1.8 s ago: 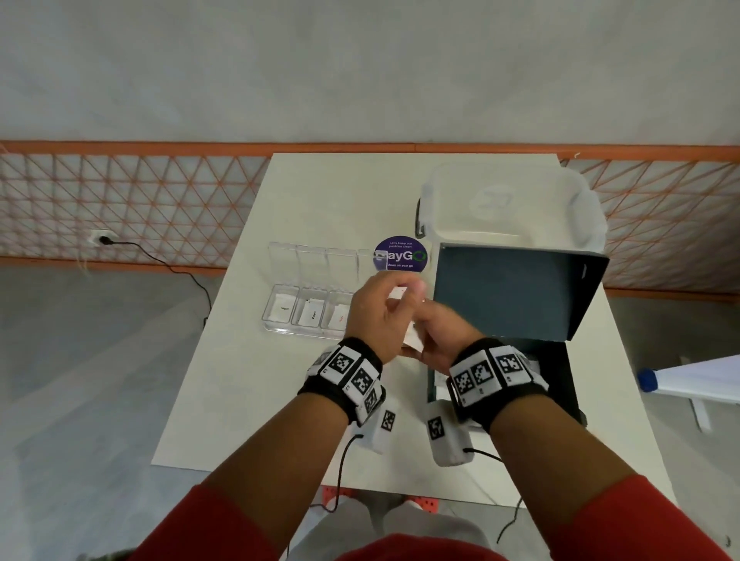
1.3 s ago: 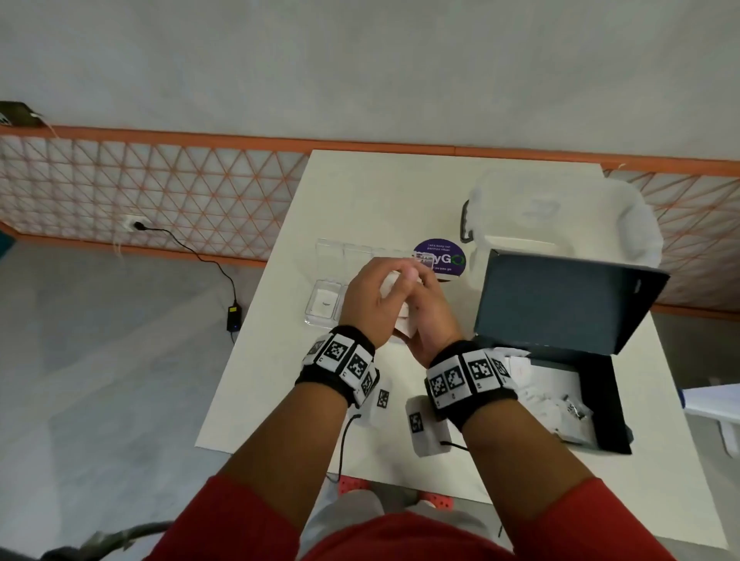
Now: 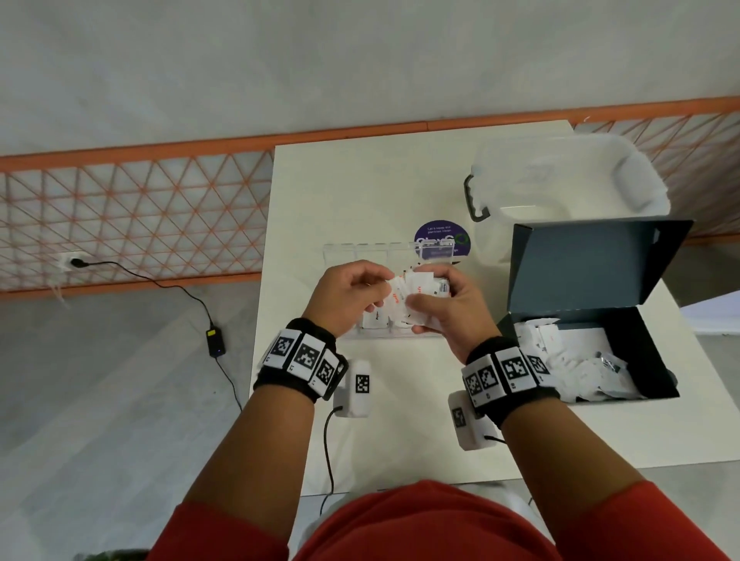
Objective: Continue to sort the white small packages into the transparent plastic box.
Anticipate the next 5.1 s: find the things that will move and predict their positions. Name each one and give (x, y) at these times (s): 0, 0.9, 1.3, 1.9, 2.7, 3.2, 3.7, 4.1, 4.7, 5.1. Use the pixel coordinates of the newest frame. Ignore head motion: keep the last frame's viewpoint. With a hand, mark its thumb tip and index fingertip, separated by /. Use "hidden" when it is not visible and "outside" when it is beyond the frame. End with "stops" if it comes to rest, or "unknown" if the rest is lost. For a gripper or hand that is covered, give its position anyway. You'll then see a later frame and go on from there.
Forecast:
bunch of small white packets: (419, 298) (486, 294) (458, 301) (450, 313) (475, 301) (470, 300) (454, 307) (448, 317) stops
white packet with red print: (397, 294) (411, 312) hidden hidden hidden hidden hidden hidden hidden hidden
white packet with red print: hidden hidden (449, 290) (435, 292) (408, 307) (411, 309) hidden hidden hidden hidden
white packet with dark print: hidden hidden hidden hidden hidden hidden (439, 293) (405, 300) (375, 314) (380, 314)
left hand: (384, 286)/(391, 277) (400, 294)/(411, 295) (452, 284)/(446, 275) (425, 277)/(427, 279) (395, 292)/(403, 293) (404, 304)/(408, 309) (444, 295)/(443, 280) (398, 289)/(402, 283) (367, 305)/(374, 303) (374, 307)/(379, 308)
right hand: (405, 302)/(415, 277) (472, 294)/(483, 273) (440, 308)/(447, 283) (432, 319)/(443, 295) (460, 308)/(472, 285) (454, 307)/(467, 284) (436, 316)/(444, 293) (428, 322)/(437, 301) stops

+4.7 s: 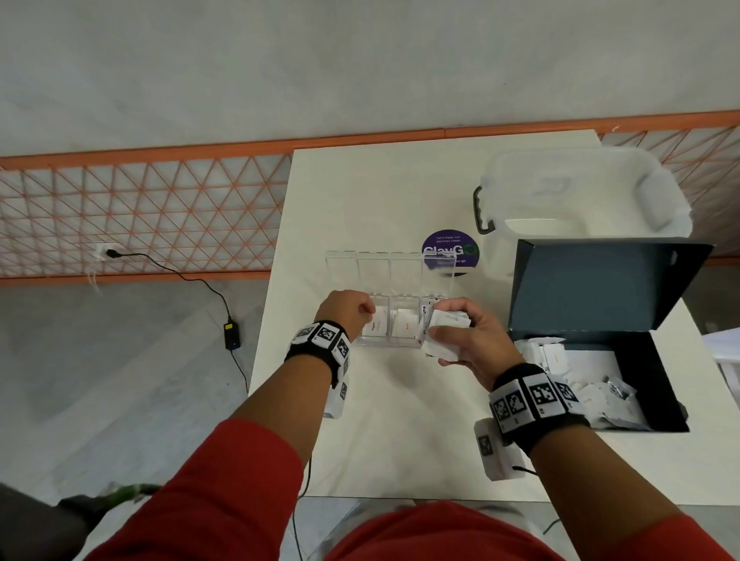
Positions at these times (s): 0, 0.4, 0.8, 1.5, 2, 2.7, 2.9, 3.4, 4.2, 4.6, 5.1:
bunch of small white packets: (445, 334) (444, 333) (433, 338) (436, 343) (434, 345) (422, 344) (418, 345) (426, 335) (410, 339) (424, 337) (432, 337)
plain white packet: hidden hidden (436, 332) (397, 310) (340, 314) (349, 317) (350, 319) (340, 315) stops
white packet with dark print: hidden hidden hidden hidden hidden hidden hidden hidden (398, 310) (371, 317) (382, 321)
left hand: (366, 313)/(373, 311) (373, 314)/(379, 315) (399, 313)/(406, 308) (389, 318)/(398, 294) (337, 295)/(340, 292) (341, 310)/(343, 312) (337, 316)/(346, 309) (411, 337)/(408, 314) (384, 299)/(388, 291) (367, 300)/(370, 294) (374, 315)/(381, 317)
right hand: (427, 335)/(433, 315) (426, 334)/(432, 315) (419, 327)/(424, 319) (420, 349)/(423, 320) (417, 349)/(420, 322) (407, 346)/(410, 322) (400, 345)/(404, 321) (413, 336)/(419, 315) (392, 341)/(399, 320) (408, 337)/(415, 317) (416, 337)/(422, 317)

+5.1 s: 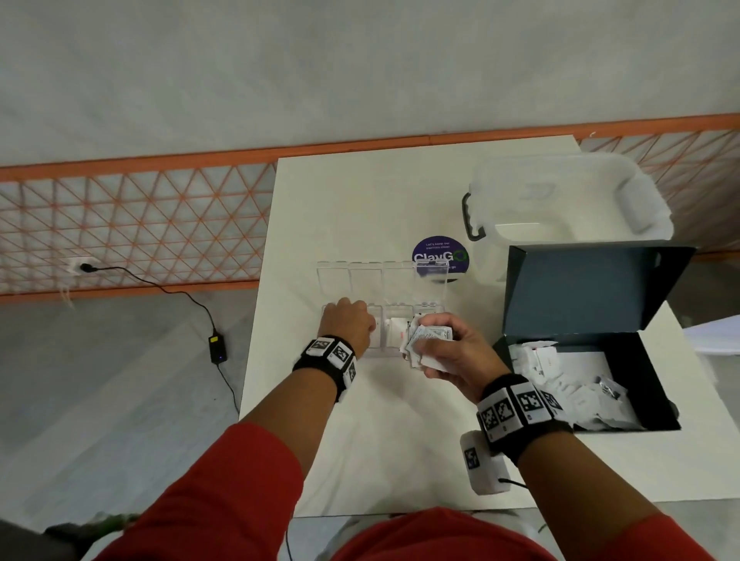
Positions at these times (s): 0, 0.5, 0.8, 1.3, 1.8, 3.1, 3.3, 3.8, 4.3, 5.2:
bunch of small white packets: (429, 347) (434, 349) (435, 346) (445, 340) (482, 329) (460, 339) (465, 343) (468, 353) (500, 347) (487, 344)
white packet with red print: hidden (443, 355) (442, 351) (431, 347) (405, 311) (409, 340) hidden hidden hidden hidden
white stevia packet with green mark: hidden hidden hidden hidden hidden hidden (457, 319) (457, 327) (431, 332) (435, 329)
left hand: (367, 325)/(374, 327) (413, 310)/(410, 310) (434, 348)/(423, 322) (417, 337)/(420, 319) (388, 293)/(401, 290) (415, 305)/(414, 302) (454, 341)/(456, 340) (447, 310)/(449, 303) (424, 314)/(428, 312) (432, 308)/(432, 312)
right hand: (413, 347)/(418, 327) (433, 334)/(423, 323) (433, 337)/(427, 324) (433, 345)/(438, 326) (471, 328)/(481, 312) (447, 340)/(457, 326) (458, 317)/(449, 316) (455, 333)/(458, 331) (495, 327)/(491, 325) (485, 339)/(480, 325)

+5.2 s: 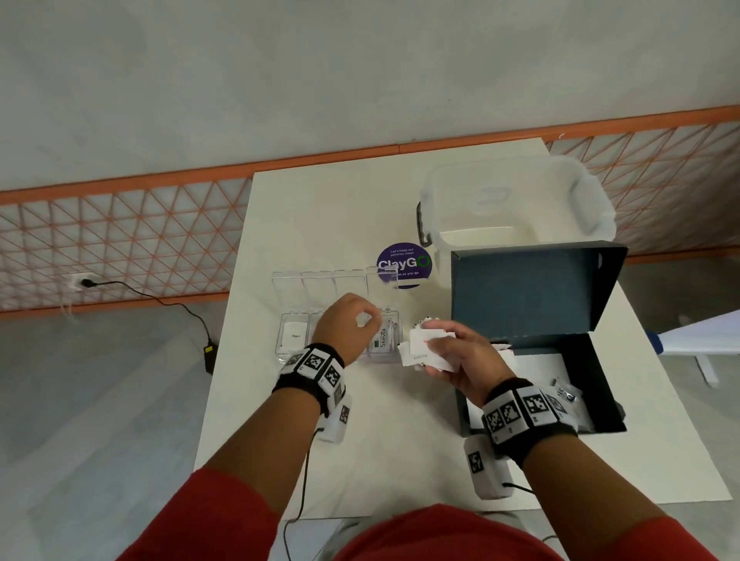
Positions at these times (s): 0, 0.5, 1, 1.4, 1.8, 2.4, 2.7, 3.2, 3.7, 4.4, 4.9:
bunch of small white packets: (429, 348) (405, 349) (404, 353) (417, 355) (413, 345) (391, 346) (395, 347) (393, 343) (385, 347) (384, 355) (418, 360)
small white packet: (429, 344) (383, 337) (330, 325) (355, 338) (354, 338) (351, 339) (350, 339) (350, 339) (350, 339) hidden hidden
white packet with dark print: hidden (381, 354) (386, 355) (399, 358) (391, 347) (354, 340) (317, 325) (329, 339) hidden hidden (322, 331)
white stevia packet with green mark: hidden hidden hidden hidden hidden hidden (399, 341) (396, 338) (387, 341) (360, 329) (383, 335)
white packet with red print: hidden hidden hidden hidden hidden hidden hidden hidden hidden (392, 340) (424, 344)
left hand: (380, 314)/(380, 318) (373, 331)/(376, 322) (328, 315)/(327, 300) (349, 330)/(356, 323) (386, 337)/(387, 337) (342, 341)/(341, 329) (302, 321)/(312, 309) (317, 340)/(325, 324) (332, 326)/(333, 326) (362, 332)/(349, 335) (377, 328)/(379, 332)
right hand: (428, 344)/(422, 329) (391, 355)/(394, 332) (397, 355)/(399, 337) (410, 359)/(414, 339) (403, 351)/(406, 329) (376, 345)/(380, 331) (384, 345)/(388, 331) (384, 342)/(388, 328) (377, 345)/(378, 331) (386, 355)/(379, 342) (417, 357)/(412, 346)

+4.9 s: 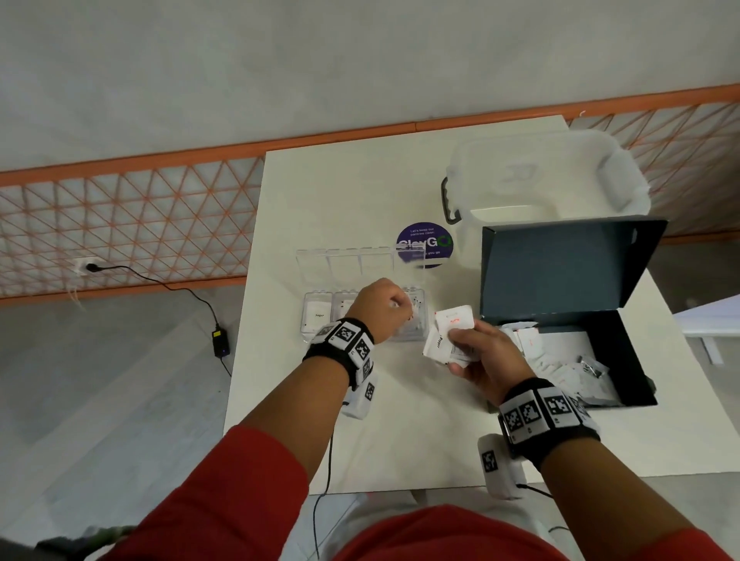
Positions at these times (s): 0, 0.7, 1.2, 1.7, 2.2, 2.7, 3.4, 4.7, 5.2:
bunch of small white packets: (449, 337) (464, 333) (450, 332) (407, 342) (399, 345) (411, 329) (430, 320) (412, 344) (418, 340)
white packet with red print: (454, 320) (468, 318) (454, 317) (412, 317) (386, 309) (372, 306) (387, 311) (376, 316) (376, 316)
white packet with dark print: hidden hidden hidden hidden hidden (405, 326) (424, 317) (349, 314) (349, 312)
left hand: (406, 305)/(407, 309) (422, 310)/(419, 310) (396, 284)/(398, 284) (401, 318)/(405, 304) (380, 317)/(384, 299) (370, 299)/(374, 290) (383, 310)/(384, 308) (342, 306)/(346, 301) (370, 303)/(376, 296)
right hand: (447, 334)/(442, 323) (462, 330)/(456, 319) (448, 330)/(443, 319) (405, 333)/(403, 330) (390, 348)/(393, 328) (406, 328)/(406, 311) (421, 321)/(422, 303) (397, 340)/(398, 323) (422, 341)/(407, 321)

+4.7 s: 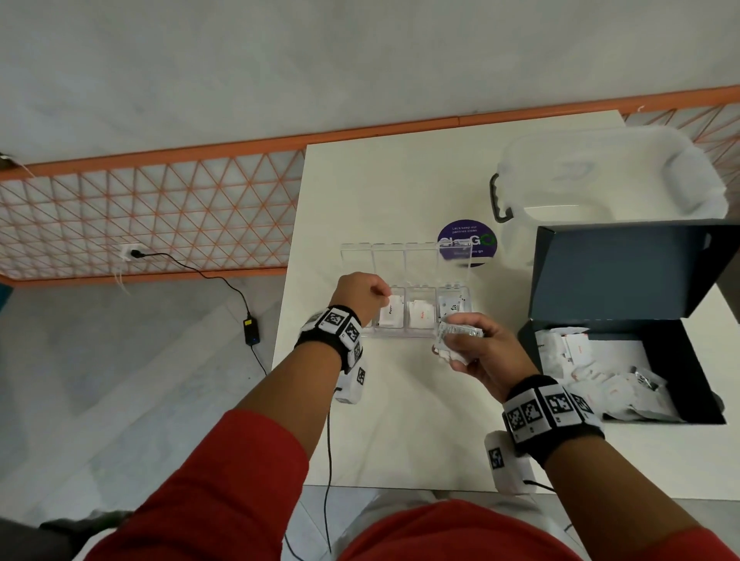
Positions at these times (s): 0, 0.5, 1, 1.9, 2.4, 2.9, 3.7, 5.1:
bunch of small white packets: (459, 344) (465, 341) (473, 340) (503, 335) (504, 336) (493, 330) (485, 338) (505, 337)
white stevia packet with green mark: hidden (463, 335) (443, 328) (457, 308) (451, 303) (452, 309) (455, 320) hidden
white stevia packet with green mark: hidden hidden hidden hidden hidden (481, 316) (459, 295) (462, 306)
left hand: (384, 301)/(390, 297) (415, 300)/(422, 293) (454, 333)/(458, 325) (459, 306)/(461, 296) (457, 304)/(462, 291) (479, 311)/(475, 299) (441, 287)/(456, 279) (466, 311)/(463, 300)
right hand: (443, 339)/(445, 322) (468, 341)/(456, 321) (475, 330)/(473, 319) (503, 324)/(496, 313) (499, 325)/(494, 315) (487, 329)/(483, 306) (480, 326)/(472, 316) (502, 325)/(494, 314)

